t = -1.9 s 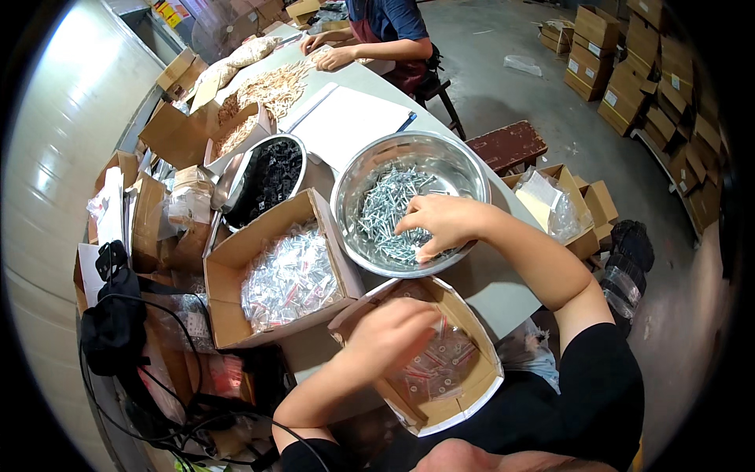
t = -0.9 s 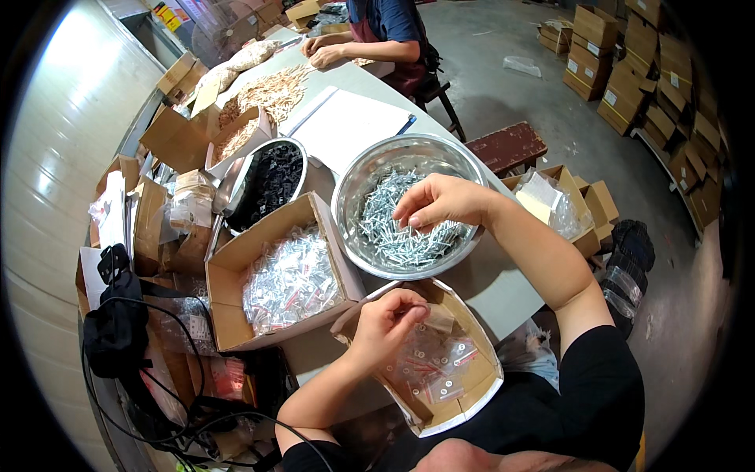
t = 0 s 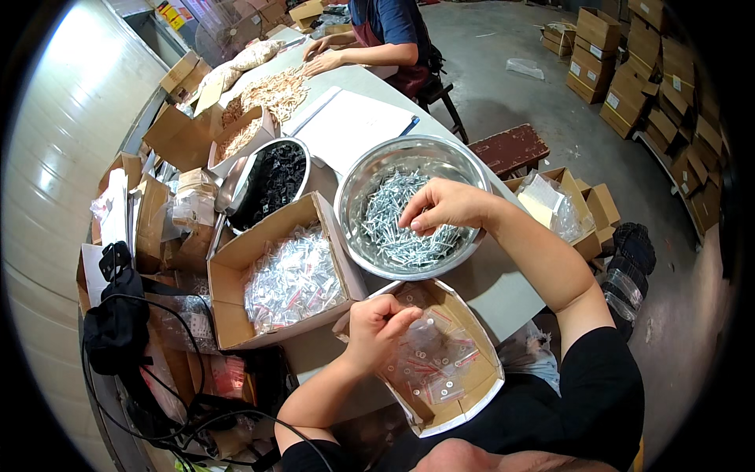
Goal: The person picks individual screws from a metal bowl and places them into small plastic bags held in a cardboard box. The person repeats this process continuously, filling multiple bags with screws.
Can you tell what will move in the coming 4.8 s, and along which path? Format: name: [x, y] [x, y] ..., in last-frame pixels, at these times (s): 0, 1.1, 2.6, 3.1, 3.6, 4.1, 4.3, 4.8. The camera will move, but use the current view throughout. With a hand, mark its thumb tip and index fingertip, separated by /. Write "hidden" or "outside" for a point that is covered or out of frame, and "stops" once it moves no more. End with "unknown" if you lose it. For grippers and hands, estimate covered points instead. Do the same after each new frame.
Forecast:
small clear zip bag: [415, 330] [408, 328] [402, 312] [400, 313] stops
bunch of silver screws: [407, 229] [422, 251] [399, 304] [394, 309] stops
left hand: [415, 313]/[411, 314] [425, 321]/[410, 322] [428, 314]/[424, 302] [425, 311]/[428, 295] [430, 319]/[428, 293] [422, 319]/[411, 317] [432, 325]/[412, 321] [431, 326]/[426, 300]
right hand: [414, 230]/[403, 227] [433, 251]/[425, 248] [416, 305]/[411, 293] [416, 311]/[407, 302] [412, 312]/[400, 303] [403, 276]/[391, 273] [399, 249]/[383, 255] [410, 309]/[402, 298]

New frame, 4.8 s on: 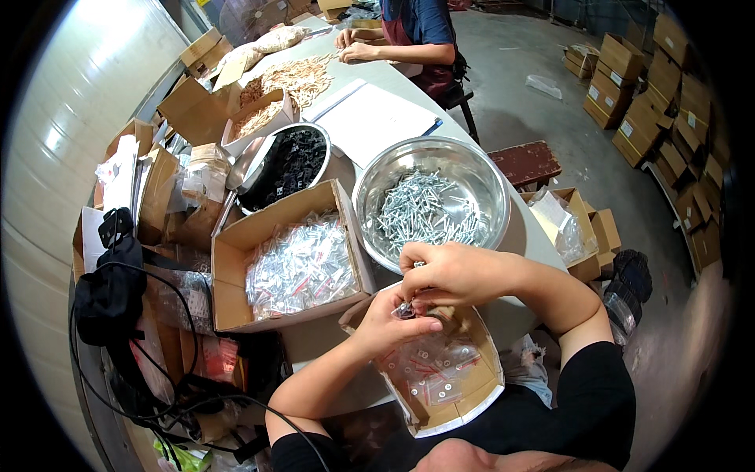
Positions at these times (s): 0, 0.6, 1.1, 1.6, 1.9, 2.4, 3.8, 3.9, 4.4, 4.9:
small clear zip bag: [406, 314] [407, 312] [408, 313] [408, 315] [413, 318] [422, 320] [413, 325] [415, 325] [422, 323] [411, 325]
bunch of silver screws: [405, 310] [406, 308] [407, 311] hidden hidden hidden hidden hidden [416, 327] [407, 329]
left hand: [439, 326]/[435, 300] [439, 320]/[437, 297] [434, 326]/[436, 294] [434, 331]/[434, 296] [434, 333]/[437, 289] [413, 297]/[438, 297] [389, 281]/[430, 297] [395, 288]/[429, 292] [405, 294]/[404, 291] [385, 305]/[381, 302]
right hand: [421, 307]/[414, 296] [421, 304]/[412, 292] [422, 316]/[407, 304] [425, 317]/[418, 309] [424, 316]/[418, 306] [421, 295]/[415, 288] [417, 307]/[410, 302] [418, 308]/[410, 300] [420, 299]/[415, 280] [423, 312]/[422, 301]

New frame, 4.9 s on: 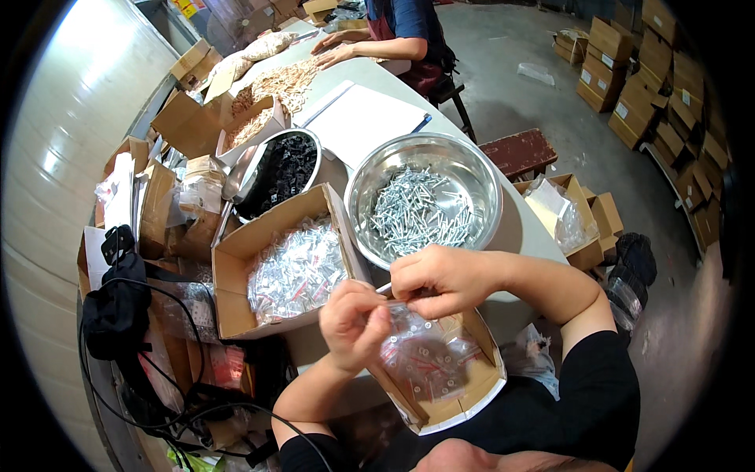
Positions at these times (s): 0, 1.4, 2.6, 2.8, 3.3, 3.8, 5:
small clear zip bag: hidden [427, 329] [424, 325] [425, 331] [421, 328] [419, 320] [414, 318]
bunch of silver screws: hidden hidden hidden hidden [428, 236] [430, 239] [406, 310]
left hand: [380, 304]/[376, 302] [434, 312]/[437, 305] [436, 304]/[432, 301] [432, 309]/[425, 309] [435, 314]/[428, 313] [441, 315]/[428, 306] [429, 319]/[434, 291]
right hand: [418, 310]/[417, 299] [441, 233]/[433, 230] [438, 247]/[428, 244] [440, 246]/[425, 244] [438, 236]/[426, 235] [435, 240]/[426, 237] [422, 312]/[410, 304]

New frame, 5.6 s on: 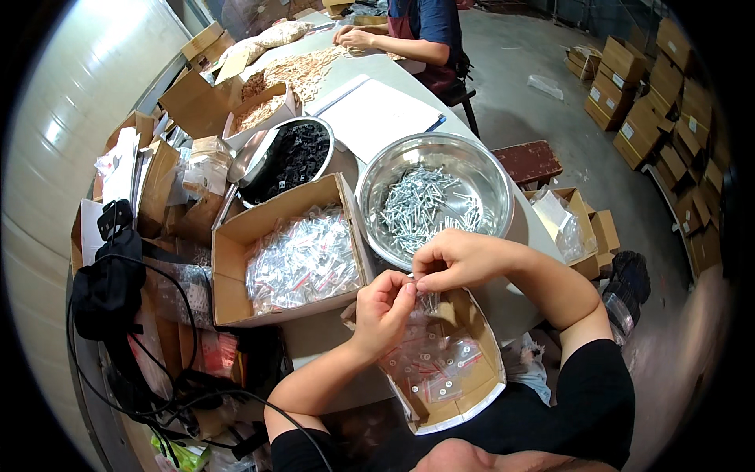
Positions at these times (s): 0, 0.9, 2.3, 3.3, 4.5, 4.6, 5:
small clear zip bag: hidden hidden [435, 322] [428, 323] [423, 310] [420, 312] [420, 317]
bunch of silver screws: hidden hidden [438, 227] [437, 229] [422, 277] [413, 298] [408, 306]
left hand: [412, 286]/[414, 289] [433, 338]/[443, 318] [432, 309]/[434, 303] [439, 309]/[429, 309] [440, 313]/[427, 305] [441, 313]/[433, 300] [439, 320]/[439, 292]
right hand: [424, 291]/[428, 284] [446, 260]/[441, 240] [449, 226]/[438, 229] [443, 229]/[436, 229] [430, 268]/[424, 265] [428, 292]/[419, 285] [426, 312]/[413, 304]

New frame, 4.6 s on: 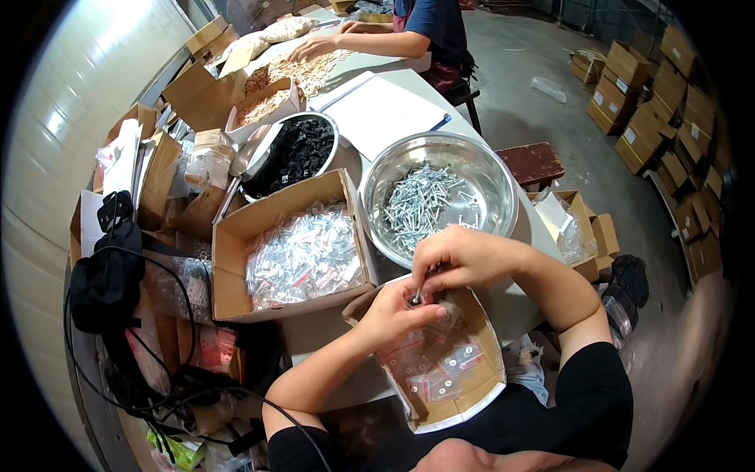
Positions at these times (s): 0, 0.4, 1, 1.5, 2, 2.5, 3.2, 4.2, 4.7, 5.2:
small clear zip bag: hidden hidden hidden hidden hidden [448, 319] [430, 314] [431, 324] [428, 322] [425, 324]
bunch of silver screws: [416, 296] [411, 304] [434, 297] [420, 305] hidden hidden hidden hidden hidden hidden
left hand: [443, 312]/[435, 299] [441, 318]/[441, 291] [413, 285]/[419, 284] [399, 289]/[400, 296] [431, 341]/[445, 325] [431, 338]/[435, 328] [430, 301]/[437, 293] [435, 305]/[444, 297] [435, 297]/[431, 301] [438, 310]/[431, 309]
right hand: [431, 290]/[423, 283] [429, 310]/[416, 302] [428, 285]/[432, 275] [431, 290]/[436, 289] [446, 258]/[432, 240] [450, 247]/[442, 241] [446, 228]/[436, 224] stops

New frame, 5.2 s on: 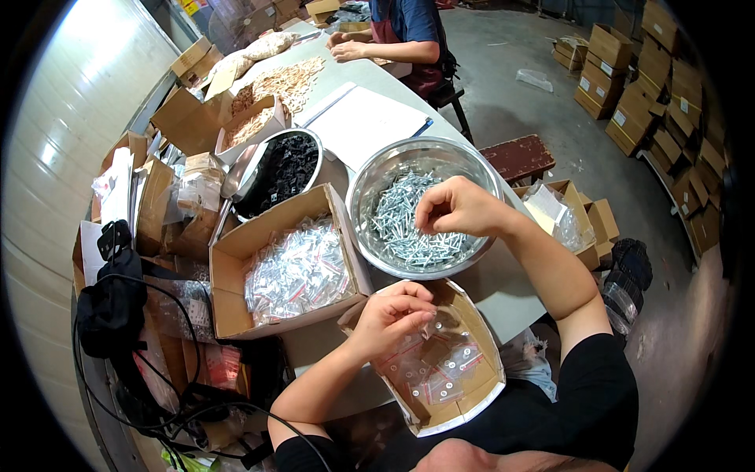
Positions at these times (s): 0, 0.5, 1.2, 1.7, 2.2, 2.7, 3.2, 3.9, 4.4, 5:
small clear zip bag: [419, 329] [408, 316] [407, 322] [415, 314] [316, 252] hidden hidden hidden hidden hidden
bunch of silver screws: [421, 231] [404, 299] [401, 314] [415, 314] [316, 252] hidden hidden hidden hidden hidden
left hand: [430, 314]/[424, 314] [430, 323]/[425, 310] [421, 326]/[428, 298] [399, 295]/[400, 296] [318, 275]/[316, 274] [433, 352]/[447, 336] [432, 318]/[430, 316] [429, 312]/[422, 310] [428, 307]/[428, 305] [428, 304]/[429, 302]
right hand: [434, 231]/[423, 229] [423, 294]/[416, 291] [418, 319]/[408, 310] [412, 296]/[415, 289] [419, 255]/[421, 252] [444, 260]/[426, 246] [437, 234]/[421, 234] [430, 233]/[432, 232] [432, 236]/[430, 235] [428, 232]/[424, 232]

